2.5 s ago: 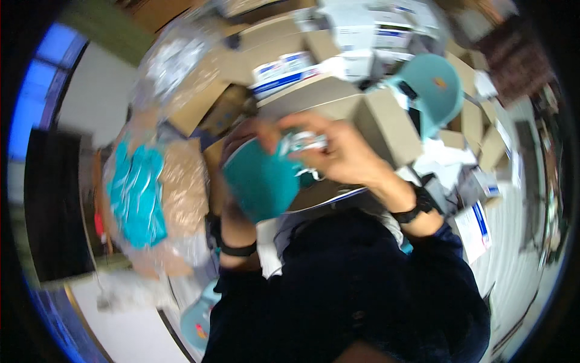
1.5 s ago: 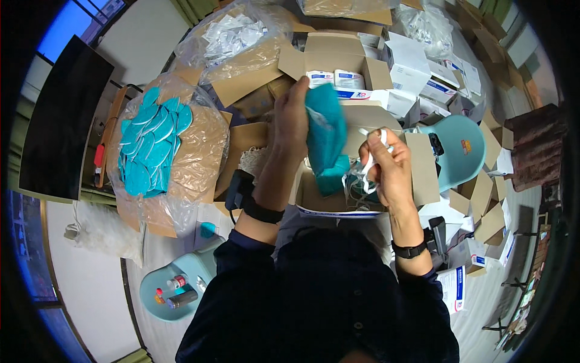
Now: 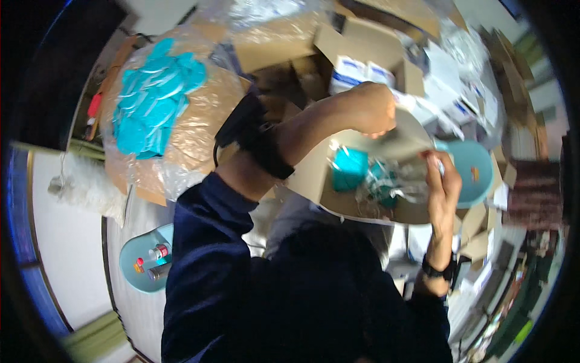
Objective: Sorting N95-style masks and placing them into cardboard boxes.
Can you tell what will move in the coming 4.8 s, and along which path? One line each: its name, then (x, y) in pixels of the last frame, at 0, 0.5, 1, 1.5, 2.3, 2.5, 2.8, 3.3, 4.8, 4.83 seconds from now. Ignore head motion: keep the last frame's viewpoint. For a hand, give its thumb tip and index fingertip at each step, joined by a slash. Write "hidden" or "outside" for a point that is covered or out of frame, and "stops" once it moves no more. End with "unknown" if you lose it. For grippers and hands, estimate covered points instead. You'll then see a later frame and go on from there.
teal folded mask: (349, 169) (334, 182) (422, 134) (420, 133) (416, 110) (419, 116) (426, 124) (411, 102) (402, 125) (404, 124)
bunch of white elastic straps: (426, 174) (433, 192) (434, 169) (416, 164) (396, 176) (394, 175) (408, 171) (443, 169) (409, 177) (413, 175)
left hand: (385, 124)/(380, 125) (354, 160)/(356, 156) (408, 122)/(402, 116) (402, 145)/(397, 139) (391, 125)/(395, 126) (393, 131)/(397, 129) (397, 143)/(396, 136) (381, 108)/(379, 98) (376, 125)/(371, 124) (379, 124)/(374, 122)
right hand: (433, 159)/(424, 159) (433, 174)/(427, 173) (421, 161)/(434, 154) (404, 158)/(409, 155) (402, 143)/(397, 149) (394, 147)/(391, 152) (407, 148)/(402, 152) (450, 147)/(444, 143) (400, 158)/(399, 160) (403, 155)/(400, 160)

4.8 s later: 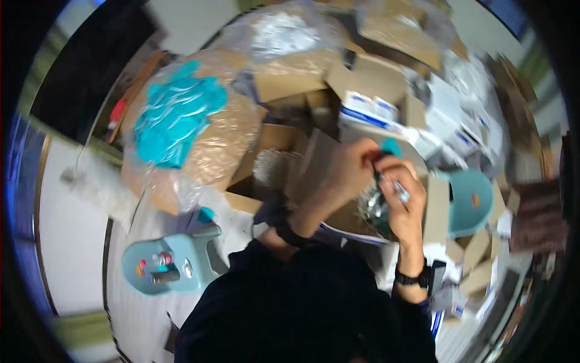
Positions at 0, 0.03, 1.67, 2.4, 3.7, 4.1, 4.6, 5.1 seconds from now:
teal folded mask: (382, 221) (382, 221) (382, 221) (374, 205) (404, 175) (391, 145) (374, 146) (399, 175)
bunch of white elastic straps: (395, 192) (399, 191) (417, 216) (434, 229) (393, 203) (401, 200) (415, 196) (399, 203)
left hand: (370, 151)/(366, 150) (372, 150)/(368, 149) (366, 109)/(373, 112) (367, 203)/(360, 196) (390, 182)/(387, 177) (380, 150)/(372, 152) (367, 161)/(362, 147) (390, 184)/(389, 173)
right hand: (386, 176)/(387, 178) (389, 174)/(387, 178) (428, 185)/(425, 196) (440, 209)/(435, 219) (404, 190)/(402, 188) (418, 180)/(411, 181) (422, 185)/(423, 187) (394, 185)/(392, 182)

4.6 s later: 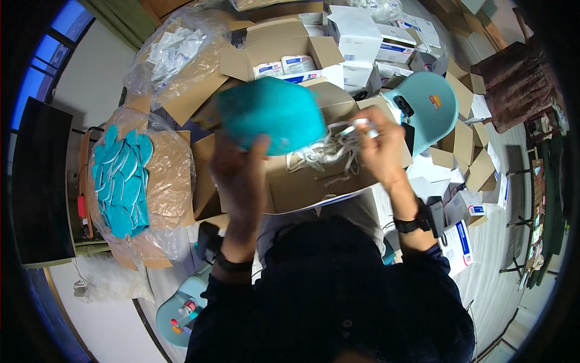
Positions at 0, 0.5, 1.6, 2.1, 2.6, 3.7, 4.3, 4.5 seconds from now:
teal folded mask: (270, 115) (322, 126) (293, 116) (187, 153) (228, 171) stops
bunch of white elastic straps: (353, 138) (333, 158) (317, 140) (321, 151) (296, 144) (320, 132) (304, 159) (304, 168)
left hand: (267, 137)/(255, 125) (310, 144)/(306, 131) (275, 118)/(274, 132) (177, 163)/(181, 166) (191, 138)/(189, 134) (323, 131)/(319, 117) (307, 180)/(306, 175) (300, 173)/(299, 170)
right hand: (356, 122)/(358, 124) (317, 142)/(315, 140) (302, 124)/(301, 127) (308, 116)/(309, 122) (292, 148)/(288, 142) (343, 134)/(336, 126) (347, 154)/(343, 151) (330, 171)/(326, 170)

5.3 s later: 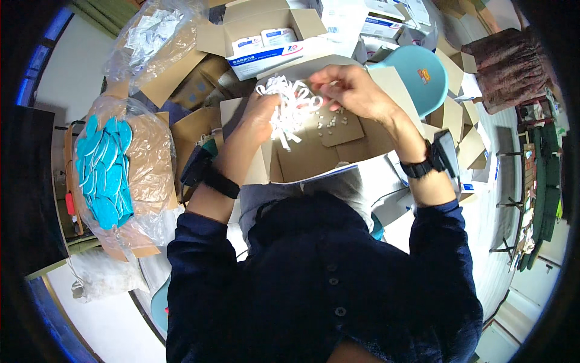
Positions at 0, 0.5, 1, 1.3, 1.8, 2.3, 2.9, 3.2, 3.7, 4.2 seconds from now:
bunch of white elastic straps: (287, 104) (221, 56) (35, 139) (64, 156) (196, 153) hidden hidden hidden (203, 148) (203, 148)
white and blue cardboard box: (319, 129) (319, 129) (319, 129) (314, 121) (321, 118) (279, 139) (196, 176) (195, 150) (197, 84) (204, 65)
left hand: (288, 92)/(293, 84) (179, 39)/(228, 23) unknown
right hand: (323, 92)/(311, 81) (342, 112)/(334, 103) (353, 189)/(336, 148) (362, 167)/(356, 153) (371, 164)/(362, 154) (360, 186)/(338, 176) (237, 158)/(231, 152) (227, 121)/(223, 109) (232, 80)/(233, 76) (238, 57)/(238, 59)

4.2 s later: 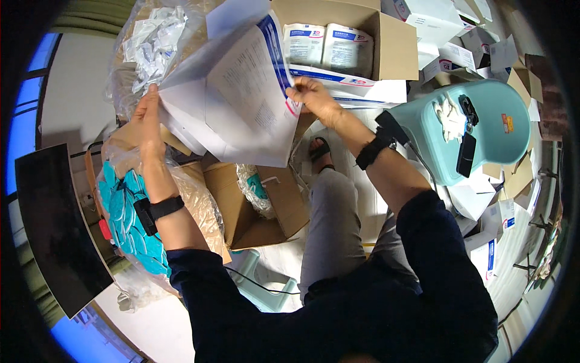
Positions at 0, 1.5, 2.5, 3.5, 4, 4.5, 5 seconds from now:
white and blue cardboard box: (234, 95) (235, 148) (243, 167) (347, 201) (357, 207) (466, 194) (528, 204)
left hand: (154, 89)/(163, 93) (167, 189)/(185, 172) (188, 194)/(173, 186) (284, 230)/(281, 214) (270, 222)/(265, 208) (405, 266)/(408, 228) (385, 238)/(387, 222)
right hand: (286, 89)/(285, 88) (294, 141)/(292, 125) (334, 255)/(355, 190) (410, 240)/(412, 223) (427, 233)/(427, 225) (487, 270)/(487, 260) (506, 228)/(499, 223)

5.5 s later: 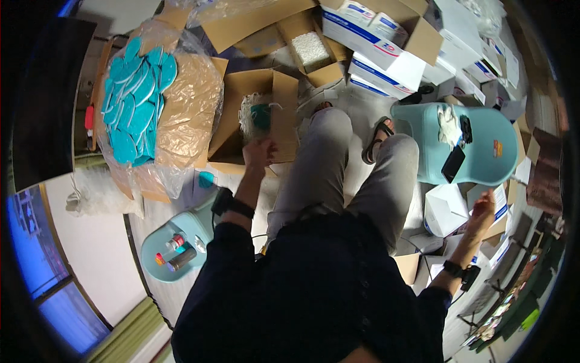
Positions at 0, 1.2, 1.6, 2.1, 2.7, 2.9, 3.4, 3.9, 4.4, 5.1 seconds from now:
teal folded mask: (261, 116) (249, 99) (286, 118) (129, 88) (129, 88) (129, 88) hidden hidden hidden hidden
white and blue cardboard box: (376, 27) (376, 27) (376, 27) (376, 27) (378, 14) (381, 22) (395, 35) (402, 30) (385, 33) (470, 133)
stack of white mask packets: (389, 29) (389, 29) (389, 29) (389, 29) (389, 29) (389, 29) (401, 58) (382, 26) (353, 57) (408, 147)
left hand: (271, 140)/(273, 138) (228, 113)/(227, 111) (267, 123)/(267, 122) (128, 100)/(138, 97) (344, 75)/(347, 74) (365, 36)/(366, 34) (401, 59)/(378, 42) (387, 21)/(375, 12) (346, 59)/(331, 40) (399, 152)/(399, 122)
right hand: (492, 199)/(488, 195) (419, 122)/(426, 108) (301, 125)/(300, 116) (374, 140)/(370, 140) (386, 56)/(392, 37) (401, 67)/(400, 64) (413, 83)/(414, 78) (413, 75)/(418, 56) (413, 79)/(417, 76) (441, 165)/(442, 169)

